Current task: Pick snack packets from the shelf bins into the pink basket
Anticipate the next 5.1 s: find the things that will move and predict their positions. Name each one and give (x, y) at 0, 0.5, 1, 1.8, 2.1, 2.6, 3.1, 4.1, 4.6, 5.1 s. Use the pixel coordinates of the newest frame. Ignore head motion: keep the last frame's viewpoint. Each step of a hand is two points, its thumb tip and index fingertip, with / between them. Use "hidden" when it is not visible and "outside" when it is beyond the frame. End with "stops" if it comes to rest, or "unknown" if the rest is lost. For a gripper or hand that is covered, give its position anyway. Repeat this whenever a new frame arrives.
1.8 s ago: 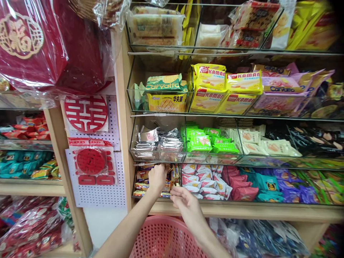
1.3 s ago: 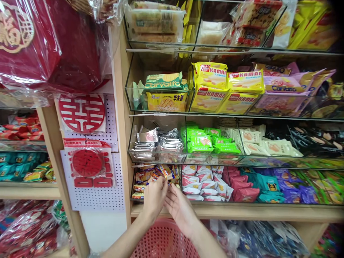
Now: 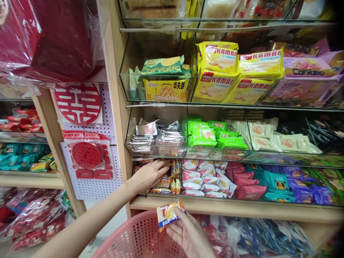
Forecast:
orange and blue biscuit packet: (170, 214) (169, 214) (170, 211) (166, 219) hidden hidden hidden hidden hidden hidden
orange and blue biscuit packet: hidden hidden hidden (162, 212) (160, 215) (144, 209) (133, 206) (138, 222) (139, 222) (135, 223)
orange and blue biscuit packet: hidden hidden hidden hidden hidden hidden hidden hidden (156, 168) (132, 211)
left hand: (161, 176)/(169, 171) (164, 165)/(169, 161) (164, 170)/(173, 163) (160, 224)/(168, 198) (148, 208)/(153, 197) (138, 204)/(145, 203) (127, 202)/(134, 200) (133, 213)/(140, 213) (134, 212)/(142, 213) (133, 210)/(142, 207)
right hand: (175, 207)/(172, 207) (180, 203)/(169, 208) (180, 202)/(171, 204) (172, 208)/(163, 209) (166, 210)/(162, 212) (145, 205)/(145, 207) (159, 175)/(160, 168) (163, 170)/(159, 163) (160, 172)/(157, 166) (142, 220)/(135, 209)

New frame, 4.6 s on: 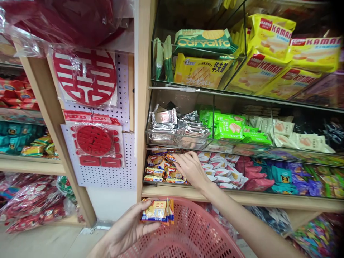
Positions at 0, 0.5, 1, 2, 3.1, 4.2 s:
pink plastic basket: (180, 234) (180, 234) (180, 234) (180, 234) outside (176, 250)
orange and blue biscuit packet: (171, 158) (152, 201) (158, 204) (161, 227) (162, 247) (159, 250)
left hand: (152, 201)/(157, 202) (150, 199)/(158, 196) (151, 200)/(159, 196) (164, 219)/(168, 208) (142, 225)/(143, 222) (140, 227)/(141, 227)
right hand: (177, 162)/(172, 156) (163, 210)/(155, 199) (163, 213)/(161, 186) (167, 236)/(156, 202) outside/(155, 227) outside/(152, 231)

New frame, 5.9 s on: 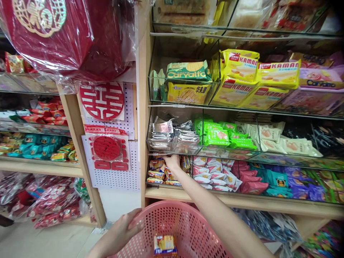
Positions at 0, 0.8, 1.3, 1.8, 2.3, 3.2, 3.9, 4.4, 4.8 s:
pink plastic basket: (172, 234) (174, 233) (175, 235) (184, 237) stops
orange and blue biscuit packet: hidden hidden (166, 158) (154, 208) (148, 222) (148, 225) (153, 234) (157, 238) (157, 239)
left hand: (142, 223)/(140, 210) (142, 223)/(140, 210) (142, 222)/(139, 207) (147, 203)/(154, 197) (151, 217)/(150, 213) (149, 219)/(150, 217) (145, 209)/(160, 209) (157, 221)/(158, 216) (157, 223)/(158, 224)
right hand: (162, 155)/(164, 153) (163, 155)/(164, 154) (168, 155)/(172, 158) (158, 203)/(162, 207) (161, 196)/(163, 204) (174, 178)/(174, 173) (156, 233)/(155, 222) (154, 231)/(154, 223) (171, 173)/(167, 162)

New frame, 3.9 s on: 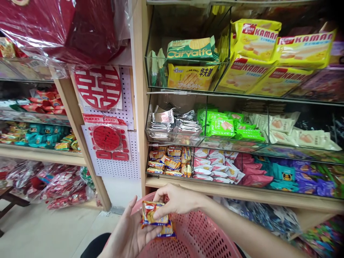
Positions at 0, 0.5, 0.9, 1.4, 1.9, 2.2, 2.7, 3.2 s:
orange and blue biscuit packet: (156, 213) (154, 215) (154, 216) (151, 217) (152, 215) (152, 223) (152, 227) hidden
orange and blue biscuit packet: hidden hidden hidden hidden (161, 179) (155, 211) (154, 215) (158, 212)
left hand: (142, 197)/(158, 198) (154, 209)/(156, 204) (155, 211)/(156, 212) (152, 212)/(154, 212) (152, 212)/(153, 209) (147, 207)/(154, 206) (149, 212)/(153, 205) (159, 207)/(163, 212)
right hand: (153, 220)/(153, 210) (151, 218)/(152, 210) (171, 164)/(167, 153) (171, 163)/(167, 156) (164, 183)/(161, 169) (155, 216)/(149, 193) (153, 213)/(146, 206) (163, 232)/(155, 199)

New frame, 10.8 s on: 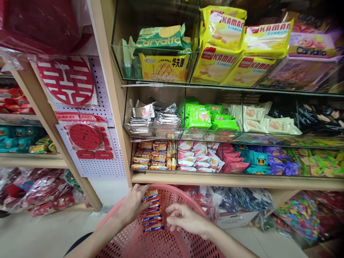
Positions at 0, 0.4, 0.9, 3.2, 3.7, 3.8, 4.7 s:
silver foil snack packets: (144, 112) (144, 112) (144, 112) (141, 111) (137, 107) (136, 107) (136, 160)
right hand: (166, 220)/(166, 215) (165, 224)/(165, 222) (164, 229)/(163, 226) (138, 116)/(142, 110) (137, 112)/(140, 106) (137, 112)/(138, 105) (137, 166)/(134, 156)

